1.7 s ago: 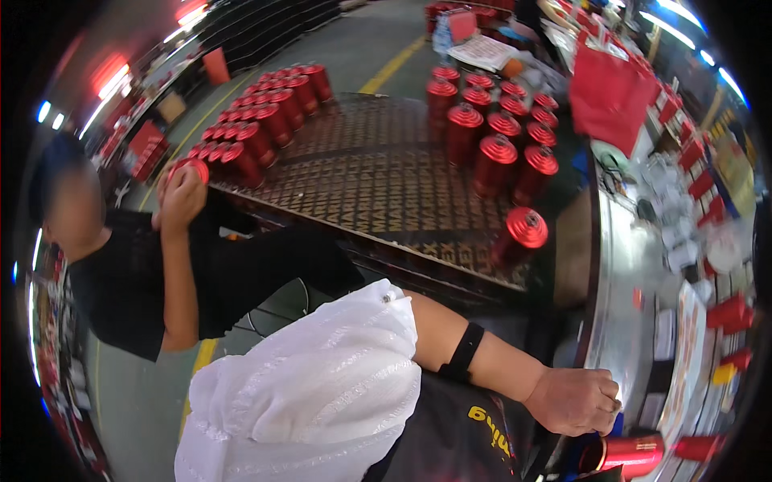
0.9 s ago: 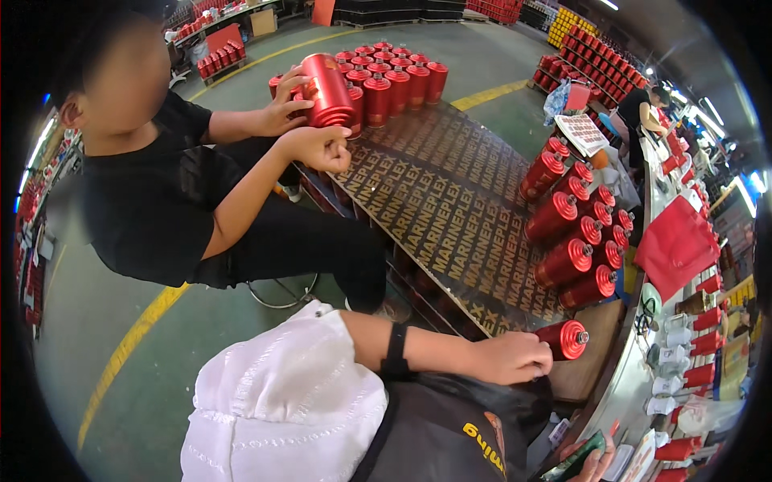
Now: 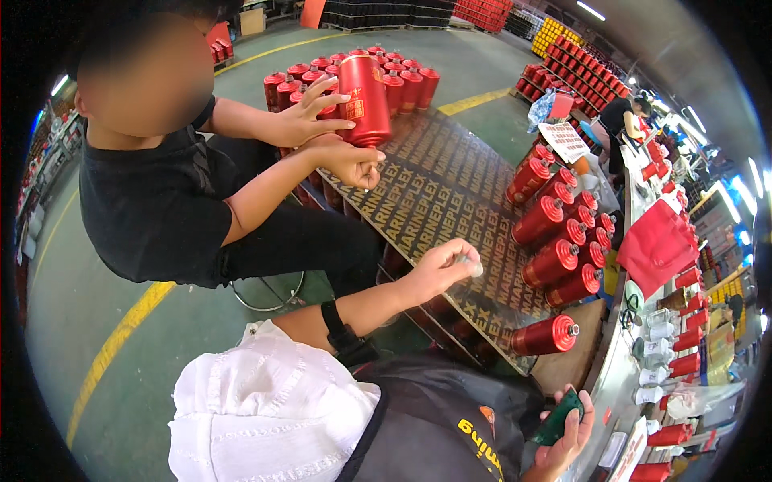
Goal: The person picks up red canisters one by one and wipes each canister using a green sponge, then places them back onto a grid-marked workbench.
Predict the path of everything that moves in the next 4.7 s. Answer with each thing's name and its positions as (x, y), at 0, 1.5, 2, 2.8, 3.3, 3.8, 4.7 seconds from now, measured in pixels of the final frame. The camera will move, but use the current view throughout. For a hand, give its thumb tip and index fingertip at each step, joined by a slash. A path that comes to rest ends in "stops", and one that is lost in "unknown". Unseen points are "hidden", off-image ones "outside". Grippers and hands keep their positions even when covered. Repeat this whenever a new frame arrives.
red canister with gold lettering: (364, 100) (391, 131) (401, 130) (562, 271) (577, 295) (605, 329) (544, 400)
flat green sponge pad: (558, 418) (540, 417) (536, 417) (513, 356) (520, 379) (542, 390) hidden
left hand: (472, 268)/(476, 263) (399, 97)/(351, 63) (404, 112)/(370, 96) (540, 249)/(534, 237) (551, 253)/(558, 255) (522, 269)/(548, 271) (509, 363)/(505, 376)
right hand: (573, 410)/(581, 390) (555, 409)/(563, 387) (552, 407)/(556, 389) (504, 351)/(527, 325) (534, 358)/(541, 342) (577, 379)/(579, 361) (570, 387)/(555, 382)

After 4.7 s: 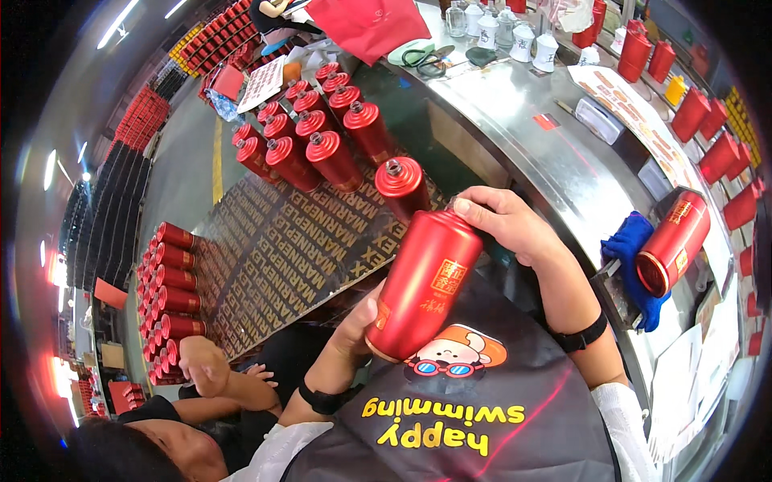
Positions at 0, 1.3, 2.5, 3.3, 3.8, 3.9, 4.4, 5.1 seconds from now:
red canister with gold lettering: (423, 284) (444, 292) (448, 293) (450, 292) (450, 291) (449, 292) (444, 294) (441, 293)
left hand: (370, 305)/(421, 275) (412, 297)/(442, 285) (434, 305)/(428, 283) (437, 308)/(427, 280) (423, 290)/(445, 284) (420, 287)/(444, 285) (412, 270)/(408, 247) (437, 268)/(431, 223)
right hand: (454, 204)/(450, 214) (456, 216)/(448, 228) (469, 220)/(450, 228) (470, 220)/(450, 230) (464, 218)/(453, 229) (462, 219)/(452, 230) (456, 223)/(450, 237) (448, 223)/(447, 239)

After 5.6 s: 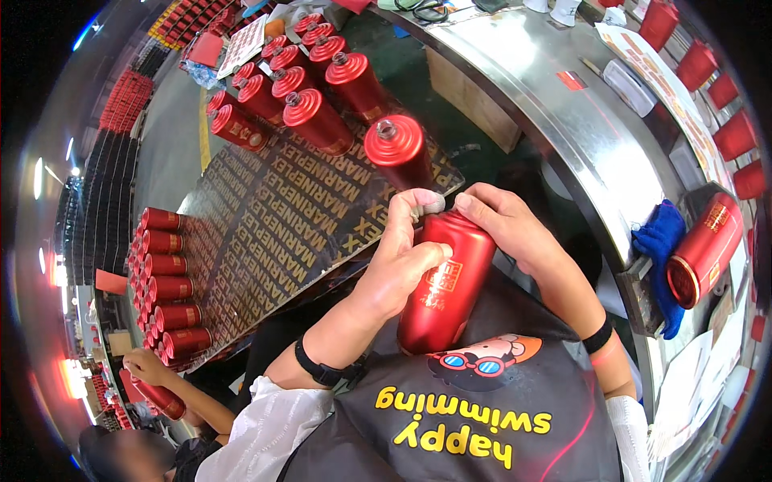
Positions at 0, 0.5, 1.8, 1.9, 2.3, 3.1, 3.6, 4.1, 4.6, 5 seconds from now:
red canister with gold lettering: (445, 282) (446, 282) (436, 259) (437, 260) (446, 246) (481, 225) (537, 26) outside stops
left hand: (442, 254)/(436, 198) (429, 248)/(430, 195) (403, 207)/(475, 221) (405, 206)/(476, 219) (411, 192)/(486, 208) (468, 175)/(502, 165) (484, 91)/(436, 27) (504, 184)/(513, 152) (597, 234)/(613, 221) (645, 265)/(671, 226)
right hand: (457, 199)/(456, 214) (460, 199)/(459, 213) (480, 188)/(465, 185) (482, 187)/(465, 179) (497, 170)/(476, 167) (518, 127)/(504, 137) outside outside unknown

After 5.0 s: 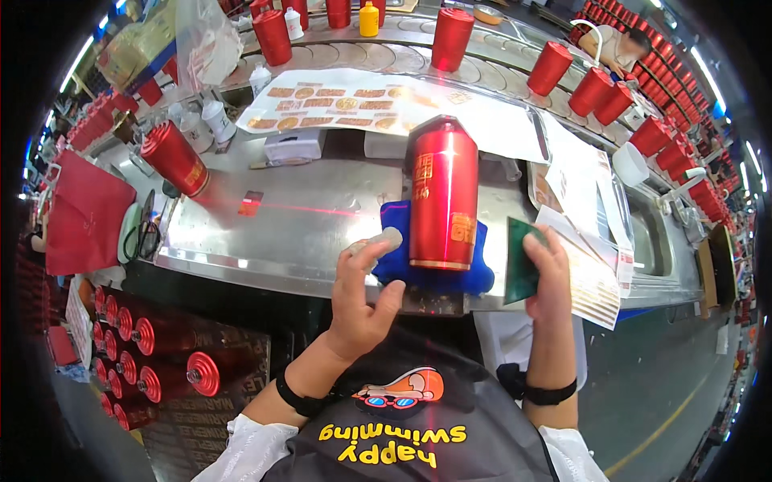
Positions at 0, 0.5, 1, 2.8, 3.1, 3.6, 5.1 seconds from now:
red canister with gold lettering: (163, 383) (163, 383) (163, 383) (163, 383) (167, 391) (176, 461) (198, 464)
flat green sponge pad: (523, 259) (481, 259) (489, 252) (261, 344) (252, 379) (229, 390) (268, 419)
left hand: (397, 285)/(383, 242) (433, 267)/(408, 198) (410, 279)/(415, 264) (151, 359)/(146, 365) (152, 365)/(150, 371) (173, 479)/(168, 472) outside
right hand: (526, 235)/(524, 223) (475, 273)/(478, 248) (487, 236)/(486, 234) (251, 336)/(243, 342) (230, 371)/(227, 371) (224, 392)/(204, 391) (262, 418)/(228, 409)

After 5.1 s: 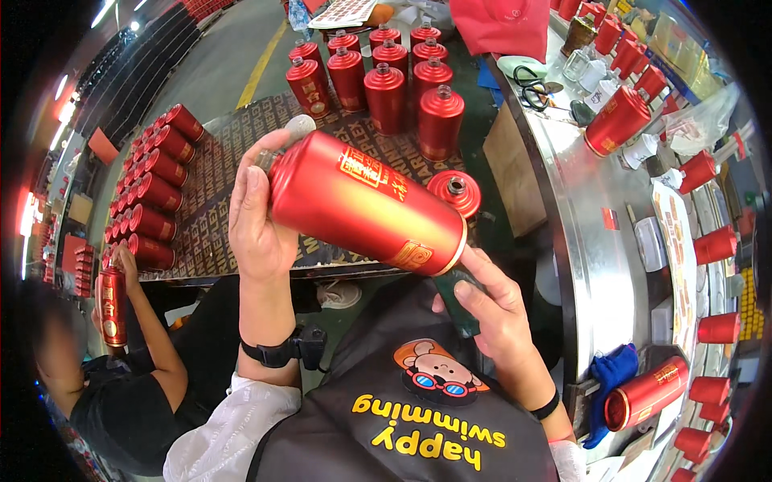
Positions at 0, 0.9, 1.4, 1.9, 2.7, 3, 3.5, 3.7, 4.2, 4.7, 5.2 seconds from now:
red canister with gold lettering: (367, 204) (364, 219) (369, 217) (367, 222) (372, 224) (371, 226) (369, 232) (374, 231) (366, 226) (324, 233) (323, 235)
flat green sponge pad: (460, 300) (460, 313) (466, 315) (463, 320) (467, 324) (466, 324) (461, 329) (465, 326) (449, 309) (406, 297) (403, 300)
left hand: (248, 164)/(281, 135) (254, 163)/(284, 149) (261, 154)/(294, 134) (257, 156)/(289, 147) (269, 159)/(295, 143) (263, 159)/(292, 150) (281, 158)/(300, 152) (287, 153)/(312, 149) (289, 173)/(311, 157) (259, 193)/(268, 180) (259, 198)/(270, 186)
right hand: (456, 291)/(450, 241) (460, 299)/(447, 251) (469, 297)/(452, 251) (464, 302)/(446, 257) (472, 305)/(446, 261) (466, 309)/(442, 265) (462, 308)/(437, 269) (468, 304)/(441, 268) (448, 281)/(428, 256) (393, 272)/(386, 260) (389, 276)/(383, 261)

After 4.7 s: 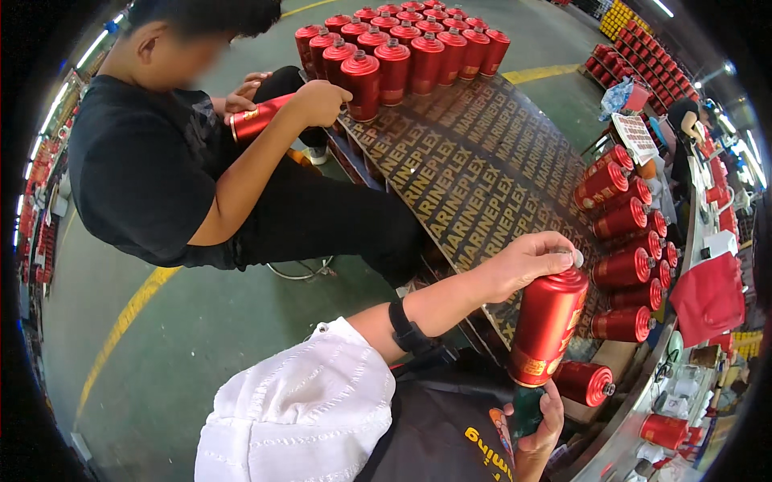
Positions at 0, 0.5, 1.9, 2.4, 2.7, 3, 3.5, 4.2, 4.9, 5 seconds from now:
red canister with gold lettering: (548, 325) (544, 324) (545, 330) (549, 341) (557, 352) (554, 346) (573, 372) (579, 380) stops
flat green sponge pad: (526, 410) (524, 411) (523, 414) (522, 423) (524, 432) (522, 434) (530, 457) stops
left hand: (569, 259)/(576, 256) (561, 256)/(568, 256) (565, 263)/(571, 262) (575, 275)/(579, 276) (585, 287)/(589, 286) (580, 269)/(585, 274) (603, 286)/(607, 285) (614, 301)/(620, 304) (613, 299)/(612, 308) (610, 300)/(613, 310)
right hand: (547, 397)/(535, 371) (545, 397)/(534, 370) (546, 401)/(534, 374) (546, 413)/(534, 385) (550, 421)/(540, 391) (541, 429)/(536, 396) (550, 455)/(546, 417) (547, 456)/(548, 420) stops

